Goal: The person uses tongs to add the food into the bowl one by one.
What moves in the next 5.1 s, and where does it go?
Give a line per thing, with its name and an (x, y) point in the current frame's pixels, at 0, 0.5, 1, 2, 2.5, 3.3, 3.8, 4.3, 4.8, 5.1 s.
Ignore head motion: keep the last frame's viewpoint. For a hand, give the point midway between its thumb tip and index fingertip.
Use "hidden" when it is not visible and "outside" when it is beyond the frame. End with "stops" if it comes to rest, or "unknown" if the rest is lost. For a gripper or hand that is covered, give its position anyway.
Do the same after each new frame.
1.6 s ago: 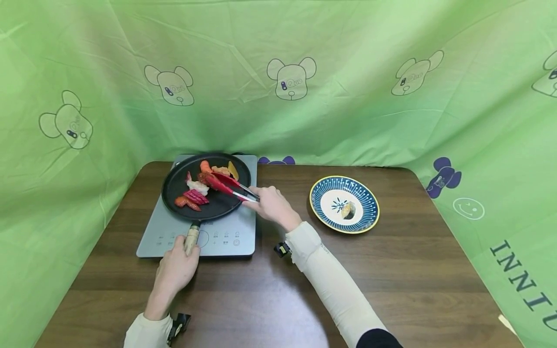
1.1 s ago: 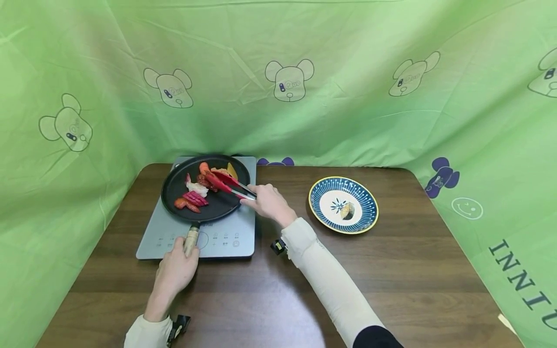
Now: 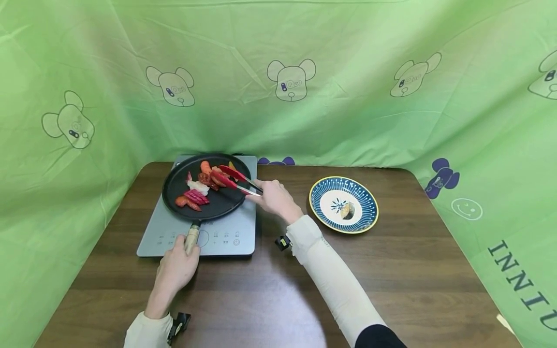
red kitchen tongs: (238, 181) (254, 178) (272, 181) (314, 191) (328, 195) (354, 208) (361, 215) stops
right hand: (253, 192) (271, 194) (290, 197) (332, 209) (347, 206) (373, 220) (380, 229) (383, 237) (383, 230) (383, 231)

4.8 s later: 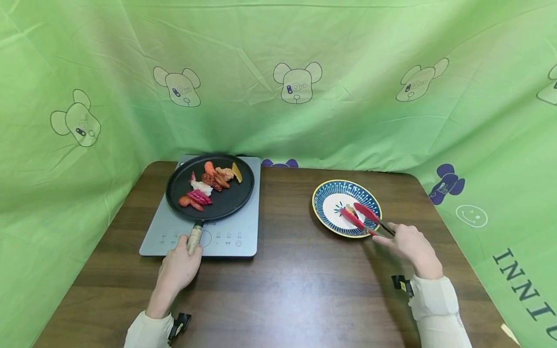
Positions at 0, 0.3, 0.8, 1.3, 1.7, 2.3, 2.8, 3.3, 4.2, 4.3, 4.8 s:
red kitchen tongs: (366, 221) (366, 220) (367, 219) (364, 215) (362, 216) (360, 213) (355, 209) (346, 201) (313, 186) (309, 185) (292, 186)
seaweed sushi roll piece: (350, 212) (350, 212) (350, 211) (348, 207) (345, 208) (342, 203) (335, 197) (327, 189) (292, 173) (286, 172) (270, 173)
right hand: (387, 235) (386, 236) (385, 234) (382, 230) (381, 228) (381, 225) (377, 221) (368, 214) (333, 202) (329, 202) (312, 201)

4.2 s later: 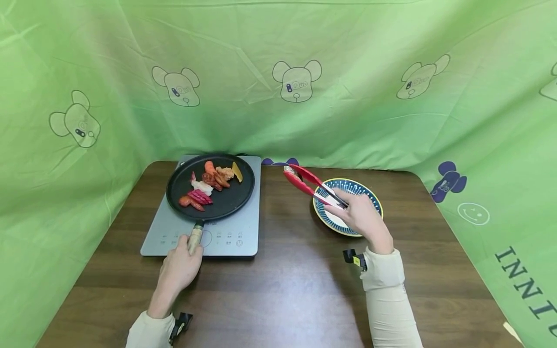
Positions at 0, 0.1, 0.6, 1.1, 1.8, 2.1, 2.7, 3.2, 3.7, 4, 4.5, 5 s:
red kitchen tongs: (313, 186) (309, 185) (293, 186) (273, 189) (250, 198) (244, 197) (234, 195) (227, 192) (222, 191) (219, 190) (214, 190) (210, 189)
seaweed sushi roll piece: (292, 172) (286, 171) (270, 173) (249, 177) (226, 189) (219, 189) (207, 187) (201, 185) (196, 185) (194, 184) (190, 184) (188, 184)
right hand: (333, 201) (329, 201) (312, 201) (293, 203) (272, 208) (264, 207) (253, 203) (246, 199) (239, 197) (236, 196) (231, 195) (227, 194)

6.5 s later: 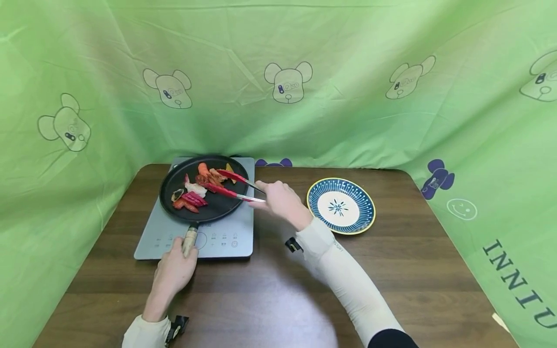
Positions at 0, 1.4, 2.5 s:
red kitchen tongs: (238, 188) (330, 211) (358, 220)
right hand: (256, 195) (350, 228) (377, 241)

